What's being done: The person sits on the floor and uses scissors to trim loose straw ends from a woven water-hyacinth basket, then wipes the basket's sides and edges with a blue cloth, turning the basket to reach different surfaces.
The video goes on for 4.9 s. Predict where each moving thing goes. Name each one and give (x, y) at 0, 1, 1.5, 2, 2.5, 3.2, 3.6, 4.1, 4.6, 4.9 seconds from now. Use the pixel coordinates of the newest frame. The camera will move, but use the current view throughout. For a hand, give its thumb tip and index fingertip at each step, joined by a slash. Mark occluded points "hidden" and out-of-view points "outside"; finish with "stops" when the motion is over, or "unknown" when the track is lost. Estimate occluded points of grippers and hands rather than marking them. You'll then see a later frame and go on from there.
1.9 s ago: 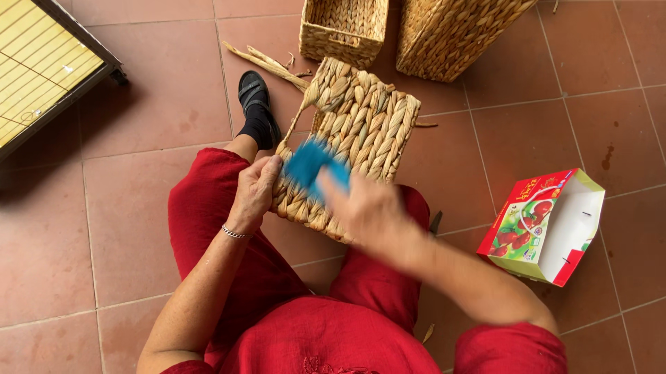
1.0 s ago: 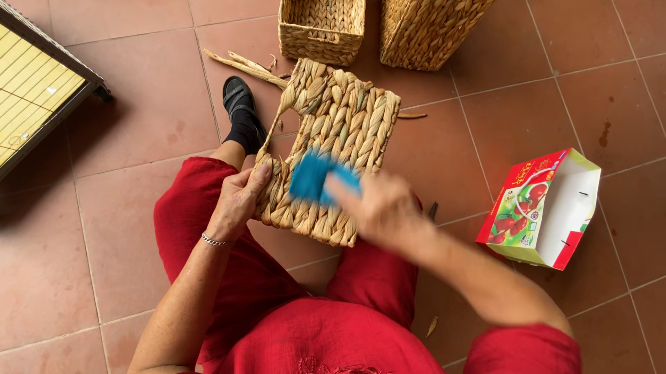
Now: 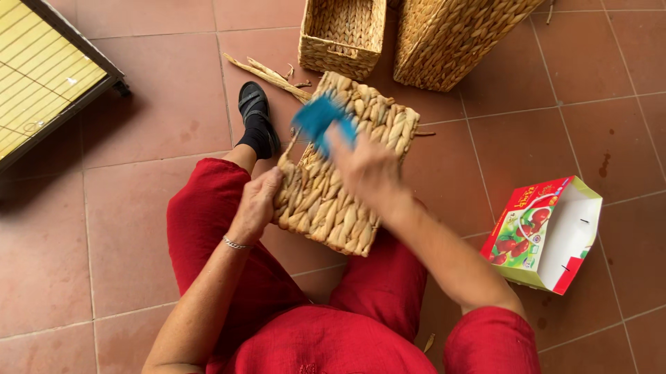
woven water-hyacinth basket: (343, 171) (342, 153) (342, 136) (344, 128) (343, 140) (265, 215) (304, 200) (337, 160) stops
blue cloth: (324, 123) (381, 129) (305, 150) (304, 127) (448, 91) (339, 183) (406, 155) (301, 219) (308, 172) (320, 162)
left hand: (274, 170)/(287, 184) (288, 124)/(291, 133) (296, 102)/(306, 111) (281, 82)/(289, 94) (291, 104)/(298, 113) (256, 125)/(238, 141) (266, 160)/(268, 166) (262, 201)/(271, 207) (269, 196)/(276, 208) (267, 195)/(273, 206)
right hand: (344, 145)/(337, 130) (392, 155)/(393, 147) (335, 168)/(320, 144) (323, 155)/(318, 129) (445, 111)/(449, 95) (351, 201)/(353, 178) (410, 166)/(416, 150) (320, 230)/(305, 216) (323, 188)/(325, 184) (341, 172)/(337, 170)

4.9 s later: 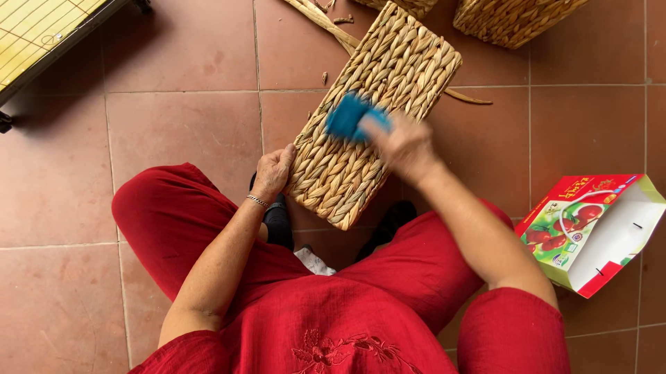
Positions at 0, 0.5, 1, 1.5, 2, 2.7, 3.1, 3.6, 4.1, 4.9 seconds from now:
woven water-hyacinth basket: (373, 114) (368, 111) (360, 123) (366, 112) (357, 126) (359, 128) (362, 126) (357, 118) (354, 130) (355, 128)
blue cloth: (355, 118) (320, 216) (408, 96) (316, 218) (418, 61) (379, 64) (362, 128) (304, 224) (413, 52) (342, 105)
left hand: (292, 147)/(297, 159) (288, 146)/(295, 156) (284, 145)/(293, 156) (288, 142)/(293, 159) (276, 141)/(294, 162) (280, 142)/(296, 156) (287, 145)/(296, 156) (284, 144)/(291, 153) (281, 143)/(281, 160) (281, 141)/(289, 159)
right hand: (377, 133)/(372, 131) (346, 215)/(332, 210) (397, 132)/(409, 97) (340, 224)/(319, 221) (407, 92)/(420, 91) (383, 104)/(383, 101) (383, 150)/(369, 136) (332, 233)/(317, 228) (394, 93)/(407, 85) (361, 141)/(362, 138)

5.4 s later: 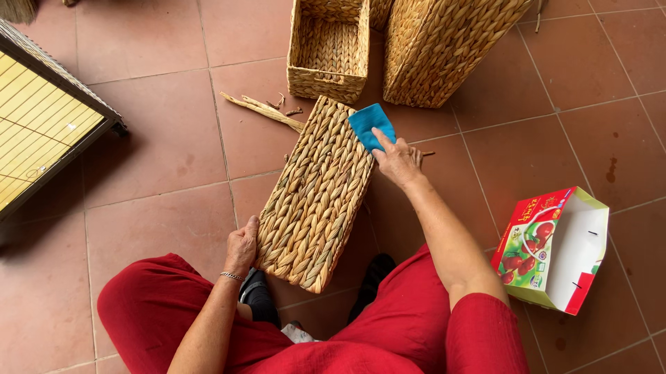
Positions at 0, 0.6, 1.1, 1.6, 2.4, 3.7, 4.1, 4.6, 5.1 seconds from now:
blue cloth: (371, 127) (354, 142) (272, 262) (324, 147) (307, 204) (358, 118) (305, 231) (312, 226) (380, 138)
left hand: (255, 215)/(268, 228) (255, 214)/(267, 226) (251, 214)/(261, 229) (253, 215)/(264, 221) (254, 213)/(264, 221) (260, 217)/(272, 223) (257, 216)/(258, 221) (293, 145)/(291, 159) (316, 133)/(313, 163)
right hand: (360, 152)/(359, 142) (359, 180)/(365, 173) (293, 263)/(272, 261) (332, 170)/(328, 158) (327, 230)/(316, 216) (356, 144)/(354, 134) (334, 242)/(313, 239) (334, 250)/(320, 236) (387, 161)/(385, 138)

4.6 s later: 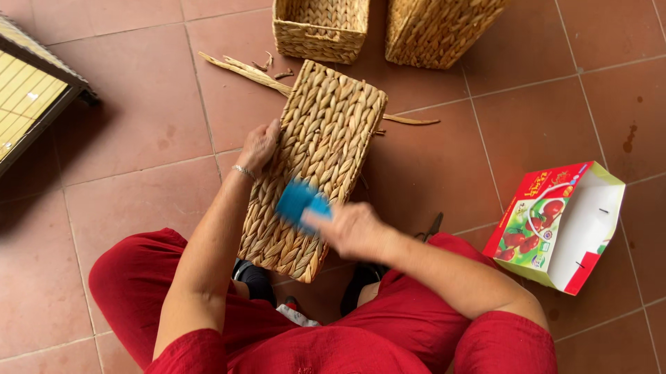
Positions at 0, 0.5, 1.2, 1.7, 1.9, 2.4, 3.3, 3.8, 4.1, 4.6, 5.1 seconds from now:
woven water-hyacinth basket: (312, 171) (320, 178) (313, 127) (284, 152) (263, 160) (261, 173) (258, 192) (247, 184) (264, 174) (277, 172) (276, 168)
blue cloth: (303, 207) (379, 106) (386, 141) (303, 169) (312, 126) (316, 130) (278, 149) stops
dark metal scissors: (431, 229) (431, 229) (431, 229) (431, 229) (431, 229) (431, 229) (431, 229) (423, 237) (433, 225) (343, 299) (327, 291)
left hand: (280, 114)/(279, 129) (306, 100)/(303, 135) (248, 159)/(264, 176) (211, 182)/(228, 184) (208, 204)/(193, 187) (261, 263)/(266, 251) (251, 277)/(246, 275) (234, 281)/(232, 280) (249, 265)/(248, 265) (267, 261)/(262, 260) (270, 261)/(264, 262)
right hand: (327, 230)/(312, 216) (387, 132)/(385, 104) (397, 159)/(395, 120) (336, 190)/(321, 158) (329, 145)/(322, 113) (331, 162)/(328, 123) (443, 155)/(436, 154) (414, 241)/(426, 237) (435, 204)/(431, 222) (368, 327)/(329, 284) (326, 311)/(313, 276)

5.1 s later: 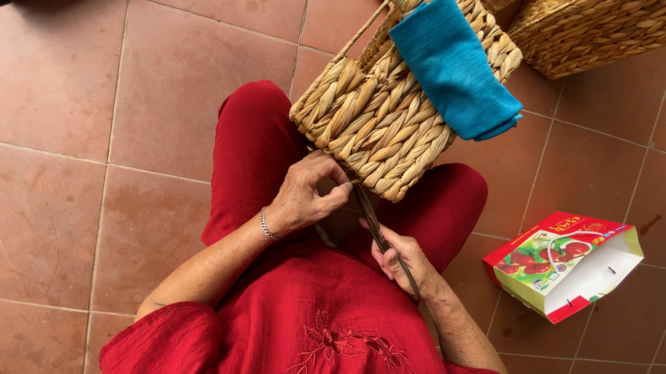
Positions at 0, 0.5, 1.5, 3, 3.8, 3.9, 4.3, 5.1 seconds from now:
woven water-hyacinth basket: (401, 99) (399, 103) (400, 89) (398, 103) (392, 97) (385, 93) (382, 98) (385, 102)
blue cloth: (456, 69) (456, 69) (456, 69) (429, 78) (444, 63) (468, 30) (465, 43) (430, 63)
dark metal scissors: (381, 237) (377, 228) (472, 228) hidden hidden hidden hidden hidden
left hand: (344, 186)/(338, 183) (340, 186)/(333, 184) (321, 85)/(330, 92) (382, 86)/(391, 85) (364, 58)/(379, 66) (360, 57)/(374, 65) (353, 51)/(368, 62) (350, 30)/(375, 57)
right hand: (388, 255)/(363, 218) (377, 241)/(360, 208) (468, 216)/(478, 220) (455, 106)/(439, 78) (447, 94)/(448, 72) (465, 74)/(473, 38) (446, 97)/(486, 44) (439, 109)/(443, 78)

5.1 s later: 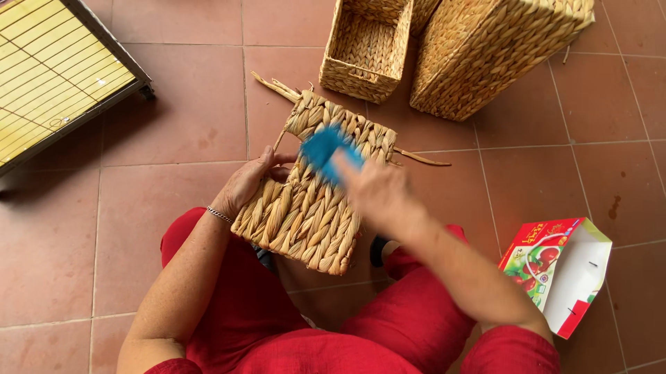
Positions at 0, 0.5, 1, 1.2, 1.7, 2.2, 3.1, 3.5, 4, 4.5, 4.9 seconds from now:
woven water-hyacinth basket: (317, 187) (314, 186) (323, 182) (317, 186) (321, 180) (314, 188) (332, 156) (312, 160) (296, 153) (291, 155) (289, 151)
blue cloth: (331, 155) (364, 101) (303, 239) (362, 116) (300, 233) (314, 193) (378, 156) (275, 202) (265, 189) (353, 101) (265, 175)
left hand: (270, 148)/(299, 158) (273, 147)/(300, 151) (272, 148)/(298, 152) (272, 146)/(297, 150) (311, 110)/(314, 122) (311, 113)/(311, 124) (272, 168)/(280, 171) (221, 202)/(229, 196) (218, 163)/(219, 173) (218, 164)/(220, 174) (207, 158)/(206, 167)
right hand: (356, 181)/(349, 160) (366, 125)/(368, 104) (345, 241)/(322, 215) (367, 140)/(364, 108) (331, 258)/(312, 227) (347, 212)/(332, 189) (385, 175)/(389, 145) (300, 207)/(282, 189) (295, 205)/(276, 184) (345, 119)/(347, 101) (294, 184)/(276, 170)

